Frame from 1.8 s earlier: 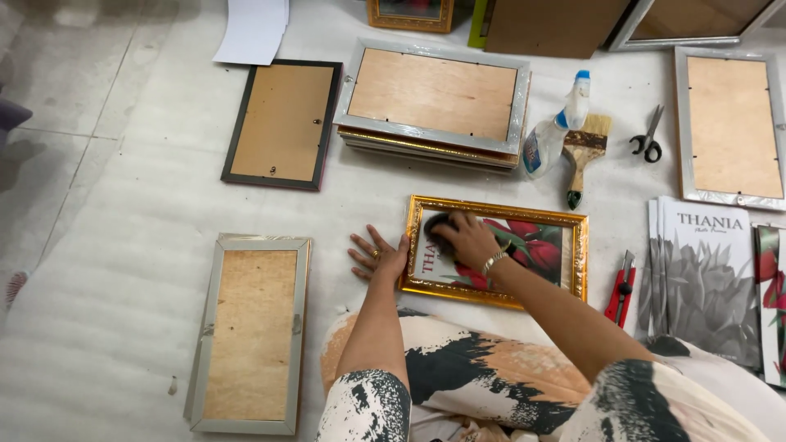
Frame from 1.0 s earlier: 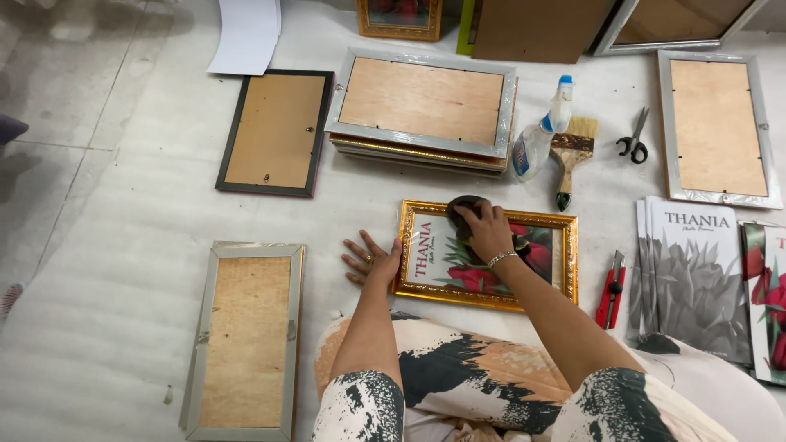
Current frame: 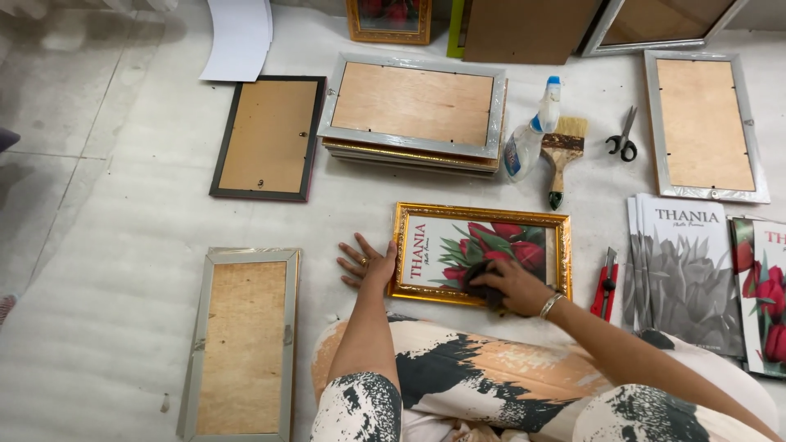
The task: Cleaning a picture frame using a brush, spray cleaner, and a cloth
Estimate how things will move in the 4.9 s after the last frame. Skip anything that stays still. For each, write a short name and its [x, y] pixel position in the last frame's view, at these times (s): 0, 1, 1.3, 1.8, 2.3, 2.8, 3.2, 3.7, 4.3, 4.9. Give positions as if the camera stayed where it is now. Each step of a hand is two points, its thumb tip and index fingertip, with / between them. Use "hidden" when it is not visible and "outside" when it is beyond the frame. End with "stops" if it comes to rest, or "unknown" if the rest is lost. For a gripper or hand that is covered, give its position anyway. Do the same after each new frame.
dark cleaning cloth: [481, 281] [539, 225] [525, 289] [534, 232] [524, 224] [469, 249] [428, 265] [445, 220] [421, 211] [418, 231]
right hand: [510, 294]/[477, 277] [550, 246]/[537, 217] [547, 303]/[520, 282] [544, 252]/[529, 226] [535, 247]/[518, 219] [487, 265]/[463, 244] [449, 279]/[425, 260] [454, 242]/[437, 215] [435, 227]/[418, 203] [434, 241]/[413, 226]

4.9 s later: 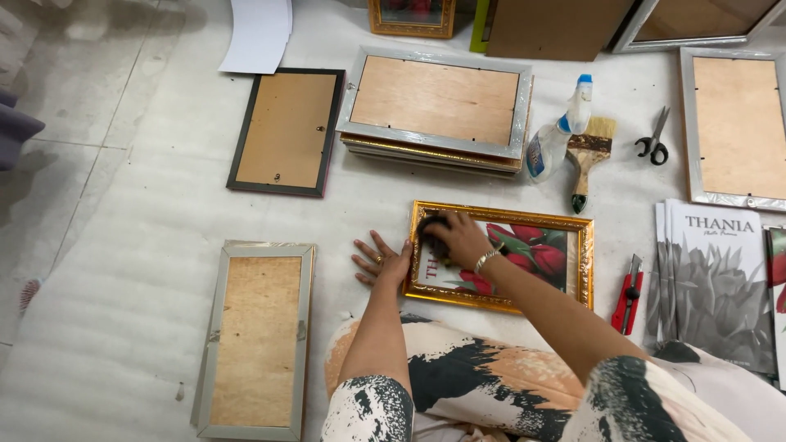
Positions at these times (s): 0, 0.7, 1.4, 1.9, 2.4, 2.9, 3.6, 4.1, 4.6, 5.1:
dark cleaning cloth: [434, 235] [459, 228] [444, 246] [440, 280] [478, 251] [541, 231] [558, 230] [558, 248] [511, 278] [454, 279]
right hand: [451, 245]/[429, 230] [470, 249]/[452, 224] [462, 257]/[438, 242] [460, 290]/[430, 277] [501, 266]/[471, 244] [553, 254]/[531, 224] [568, 257]/[555, 223] [572, 267]/[554, 236] [529, 289]/[504, 268] [469, 292]/[444, 275]

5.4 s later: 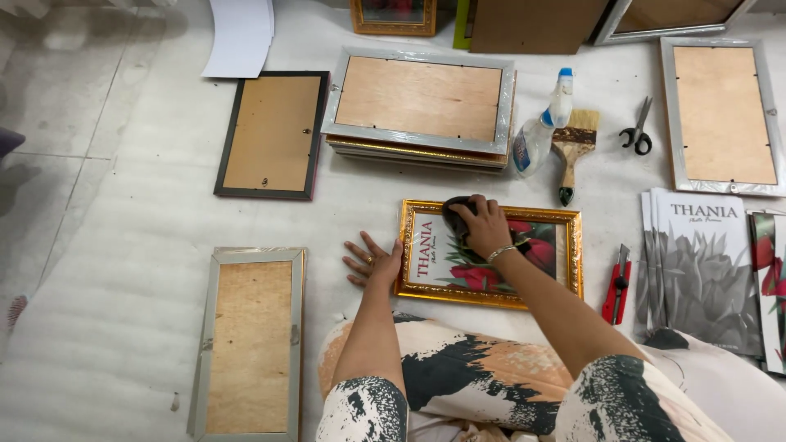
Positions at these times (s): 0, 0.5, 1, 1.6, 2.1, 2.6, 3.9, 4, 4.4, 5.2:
dark cleaning cloth: [458, 216] [426, 247] [414, 264] [437, 265] [534, 286] [444, 275] [556, 259] [567, 266] [436, 231] [452, 223]
left hand: [396, 238]/[361, 234] [397, 238]/[362, 235] [394, 236]/[359, 232] [469, 267]/[441, 253] [544, 308]/[551, 287] [445, 302]/[456, 269] [565, 281]/[564, 260] [559, 283]/[573, 269] [443, 251]/[445, 228] [453, 244]/[459, 228]
right hand: [466, 231]/[452, 209] [438, 257]/[419, 243] [420, 278]/[407, 249] [592, 283]/[589, 251] [594, 259]/[592, 249] [592, 263]/[588, 248] [574, 256]/[573, 243] stops

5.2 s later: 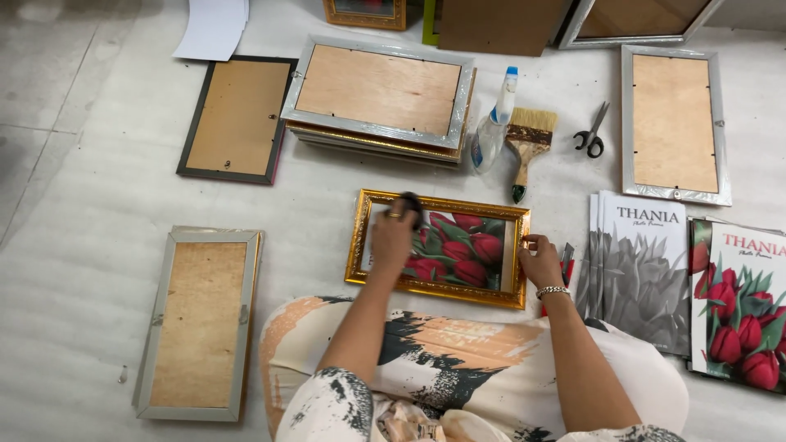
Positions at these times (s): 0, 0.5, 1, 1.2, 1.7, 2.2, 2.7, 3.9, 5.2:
dark cleaning cloth: [408, 211] [506, 240] [381, 228] [469, 245] [377, 236] [509, 271] [375, 256] [487, 253] [418, 211]
left hand: [408, 231]/[415, 217] [504, 253]/[515, 240] [391, 244]/[392, 230] [473, 257]/[475, 249] [382, 253]/[389, 245] [506, 275]/[516, 264] [376, 264]/[380, 244] [495, 254]/[497, 244] [421, 222]/[427, 210]

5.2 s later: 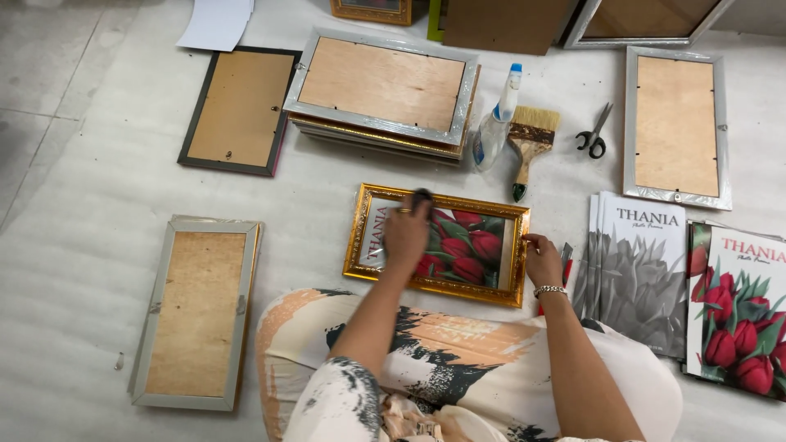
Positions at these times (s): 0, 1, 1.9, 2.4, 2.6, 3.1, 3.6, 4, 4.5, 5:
dark cleaning cloth: [419, 206] [378, 210] [374, 229] [476, 264] [391, 252] [474, 263] [388, 225] [483, 250] [382, 210] [506, 222]
left hand: [421, 218]/[428, 206] [389, 222]/[388, 203] [381, 242]/[379, 225] [477, 269]/[487, 262] [398, 263]/[406, 251] [476, 275]/[482, 265] [400, 243]/[399, 225] [493, 247]/[488, 236] [399, 216]/[389, 203] [507, 236]/[512, 219]

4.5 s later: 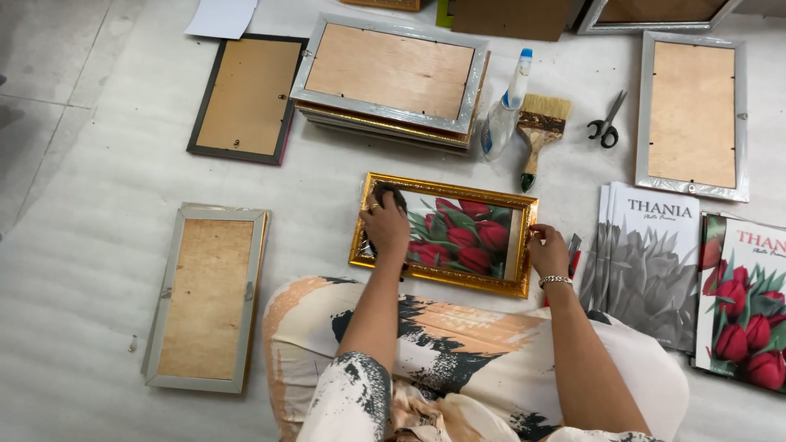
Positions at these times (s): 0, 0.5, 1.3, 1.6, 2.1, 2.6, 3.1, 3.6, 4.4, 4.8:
dark cleaning cloth: [386, 203] [511, 216] [503, 236] [416, 209] [483, 258] [383, 241] [398, 207] [407, 192] [465, 227] [475, 211]
left hand: [402, 209]/[393, 196] [512, 230]/[517, 213] [509, 245]/[518, 234] [423, 221]/[427, 205] [499, 253]/[488, 249] [380, 256]/[392, 238] [400, 218]/[405, 202] [413, 202]/[415, 184] [472, 239]/[478, 223] [484, 225]/[493, 209]

